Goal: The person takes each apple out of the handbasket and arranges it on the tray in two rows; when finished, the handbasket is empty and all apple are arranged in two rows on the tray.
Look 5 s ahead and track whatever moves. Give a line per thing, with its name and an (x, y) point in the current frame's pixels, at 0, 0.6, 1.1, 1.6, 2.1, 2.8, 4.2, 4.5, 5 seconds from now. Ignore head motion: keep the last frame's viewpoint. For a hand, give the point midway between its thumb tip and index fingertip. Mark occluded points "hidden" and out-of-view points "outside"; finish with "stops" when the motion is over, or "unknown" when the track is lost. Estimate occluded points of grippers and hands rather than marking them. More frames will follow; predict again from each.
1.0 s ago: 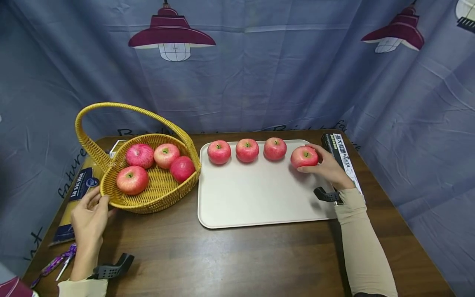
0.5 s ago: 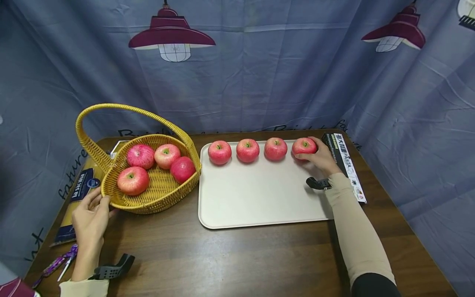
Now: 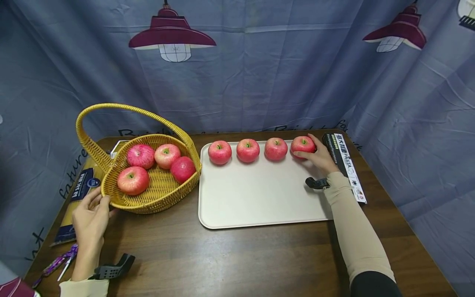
red apple: (183, 169) (183, 169) (183, 169) (183, 169) (174, 175) (163, 183) (163, 180) (195, 187) (220, 180)
right hand: (307, 142) (313, 139) (269, 178) (189, 186) (172, 177) (162, 181) (162, 179) (195, 189) (222, 181)

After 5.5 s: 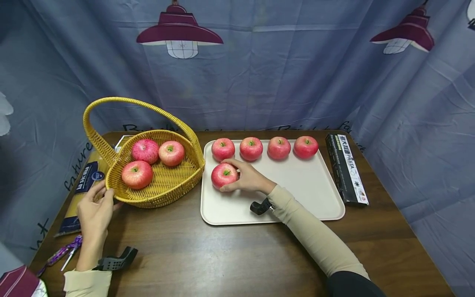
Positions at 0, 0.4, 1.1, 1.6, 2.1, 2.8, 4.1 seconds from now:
red-yellow apple: (137, 175) (137, 175) (137, 175) (137, 175) (137, 175) (131, 179) (131, 182)
right hand: (225, 176) (224, 173) (211, 170) (159, 173) (143, 166) (136, 177) (138, 182)

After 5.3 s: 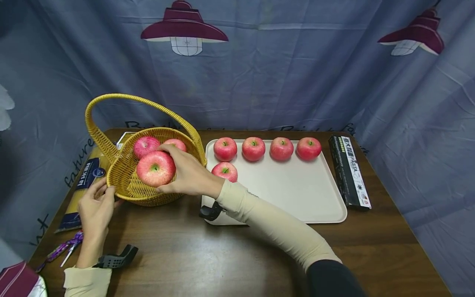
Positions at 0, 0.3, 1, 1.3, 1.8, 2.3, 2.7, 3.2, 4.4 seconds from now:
red-yellow apple: (156, 168) (177, 185) (255, 173) (259, 172) (255, 174) stops
right hand: (160, 170) (181, 186) (259, 174) (264, 173) (259, 174) (258, 172) (266, 164) (200, 172) (163, 150)

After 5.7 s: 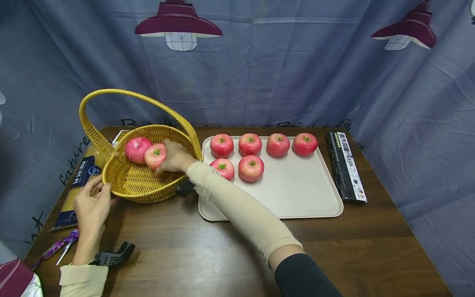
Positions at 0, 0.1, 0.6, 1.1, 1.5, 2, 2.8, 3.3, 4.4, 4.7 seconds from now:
pale red apple: (156, 157) (154, 156) (154, 164) (218, 169) (275, 168) (285, 168) (281, 169) stops
right hand: (161, 159) (158, 158) (157, 164) (217, 172) (275, 169) (285, 167) (282, 167) (276, 156) (149, 149) (145, 152)

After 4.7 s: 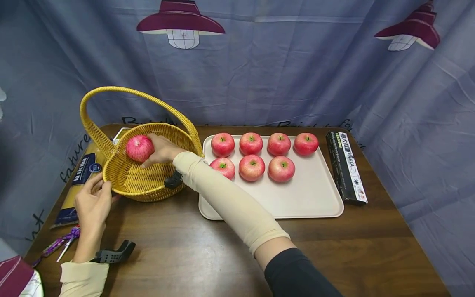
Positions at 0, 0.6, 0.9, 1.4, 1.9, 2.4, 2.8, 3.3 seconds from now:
magenta streaked apple: (140, 148) (138, 148) (137, 148) (139, 150) (131, 152) (175, 171) (255, 167) (317, 164)
right hand: (146, 150) (146, 148) (144, 146) (144, 150) (137, 152) (177, 171) (257, 166) (321, 160)

